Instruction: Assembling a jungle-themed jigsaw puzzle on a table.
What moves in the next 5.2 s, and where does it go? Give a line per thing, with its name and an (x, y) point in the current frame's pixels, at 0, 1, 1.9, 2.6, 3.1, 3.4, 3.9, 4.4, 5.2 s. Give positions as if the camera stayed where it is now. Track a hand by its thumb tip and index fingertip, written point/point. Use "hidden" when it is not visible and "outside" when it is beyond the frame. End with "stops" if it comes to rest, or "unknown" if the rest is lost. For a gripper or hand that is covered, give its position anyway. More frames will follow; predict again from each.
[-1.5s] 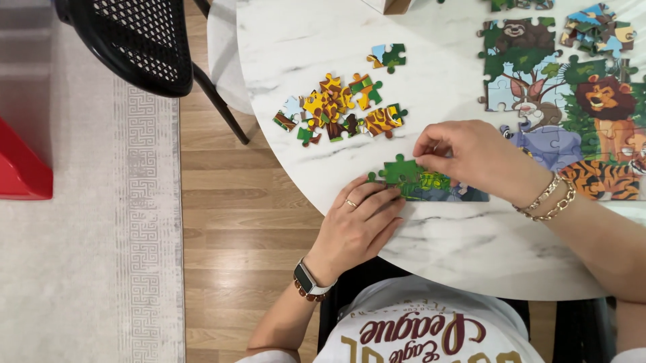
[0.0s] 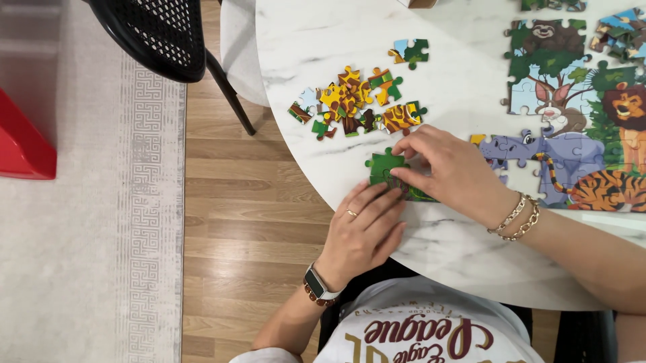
green foliage puzzle piece: (387, 166) (400, 171) stops
purple hippo puzzle piece: hidden outside outside outside (525, 105) (539, 109) (533, 118) (527, 120) (527, 123)
left hand: (403, 224)/(403, 205) (427, 107)/(402, 51) (401, 81)/(375, 47) (392, 78)/(375, 42) (484, 163)/(473, 151) (522, 203)/(518, 164) (535, 201)/(533, 153) (540, 202)/(509, 126) (487, 138)/(439, 53)
right hand: (395, 175)/(404, 155) (435, 120)/(421, 94) outside outside (514, 111)/(504, 100) (523, 113)/(515, 101) (513, 122)/(515, 103) (522, 115)/(534, 105) (612, 34)/(614, 40)

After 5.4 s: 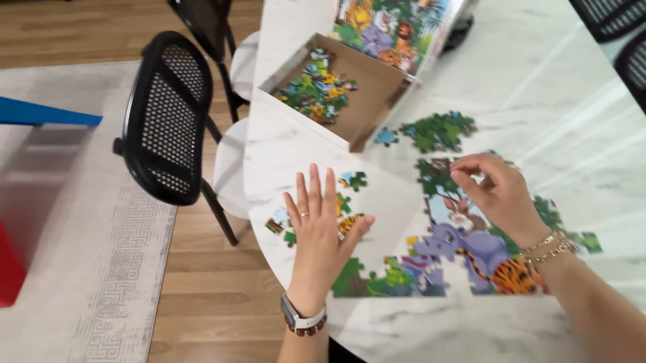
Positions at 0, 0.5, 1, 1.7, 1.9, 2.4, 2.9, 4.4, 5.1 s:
yellow spotted puzzle piece: hidden hidden (338, 80) (338, 87) (344, 73) (404, 222) (413, 230) (414, 226) (420, 229)
left hand: (372, 218)/(324, 169) (364, 213)/(334, 172) (366, 218)/(339, 176) (367, 222)/(341, 175) (367, 221)/(343, 176) (383, 249)/(368, 201) (438, 294)/(422, 258) (432, 288)/(409, 237) (328, 216)/(315, 193)
right hand: (456, 176)/(455, 170) (338, 65)/(338, 55) (336, 83)/(340, 71) (338, 87)/(341, 77) (348, 78)/(343, 67) (412, 225)/(401, 216) (421, 227)/(412, 217) (441, 240)/(428, 233) (428, 225)/(424, 202)

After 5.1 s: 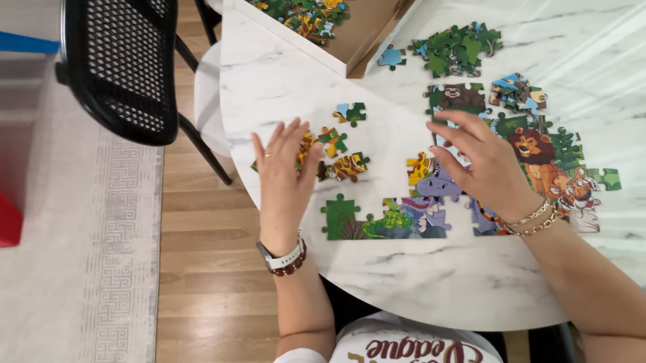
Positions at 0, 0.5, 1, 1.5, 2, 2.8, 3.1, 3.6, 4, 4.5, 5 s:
yellow and brown giraffe puzzle pieces: hidden hidden outside (312, 26) outside (341, 3) (338, 5) outside (338, 115) (335, 135) (315, 118)
left hand: (323, 147)/(308, 123) (309, 142)/(297, 123) (308, 129)/(295, 114) (310, 130)/(299, 115) (316, 131)/(303, 116) (320, 130)/(310, 116) (319, 132)/(310, 116) (314, 133)/(305, 116) (269, 130)/(267, 116) (213, 154)/(228, 124) (251, 133)/(259, 128)
right hand: (433, 155)/(430, 129) (433, 158)/(440, 114) (389, 82)/(383, 52) (316, 40)/(325, 20) outside (338, 30)/(340, 8) (335, 29)/(337, 7) (332, 14)/outside (340, 142)/(334, 133) (352, 141)/(348, 132) (380, 39)/(382, 11)

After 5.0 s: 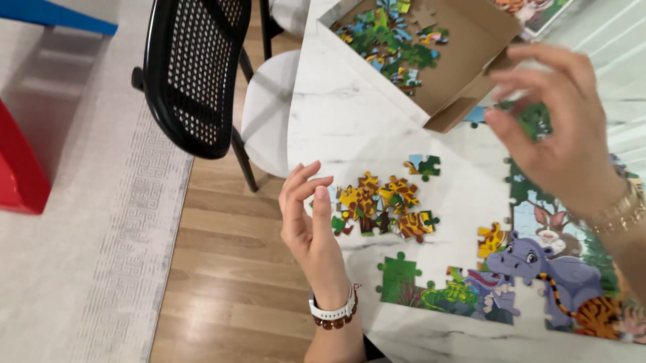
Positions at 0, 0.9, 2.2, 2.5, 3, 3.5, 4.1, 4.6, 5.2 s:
giraffe face puzzle piece: (432, 36) (421, 38) (400, 195) stops
blue, green and brown puzzle piece: hidden hidden (406, 77) (406, 77) (409, 73) (406, 158) (403, 207) stops
yellow and green puzzle piece: hidden hidden hidden hidden hidden hidden (378, 67) (373, 70) (381, 52)
right hand: (490, 114)/(503, 86) (424, 42)/(435, 19) (423, 141)/(415, 133) (410, 63)/(408, 49) (413, 76)/(414, 70) (410, 145)/(396, 144) (391, 54)/(389, 50) (375, 79)/(383, 62) (387, 55)/(384, 45)

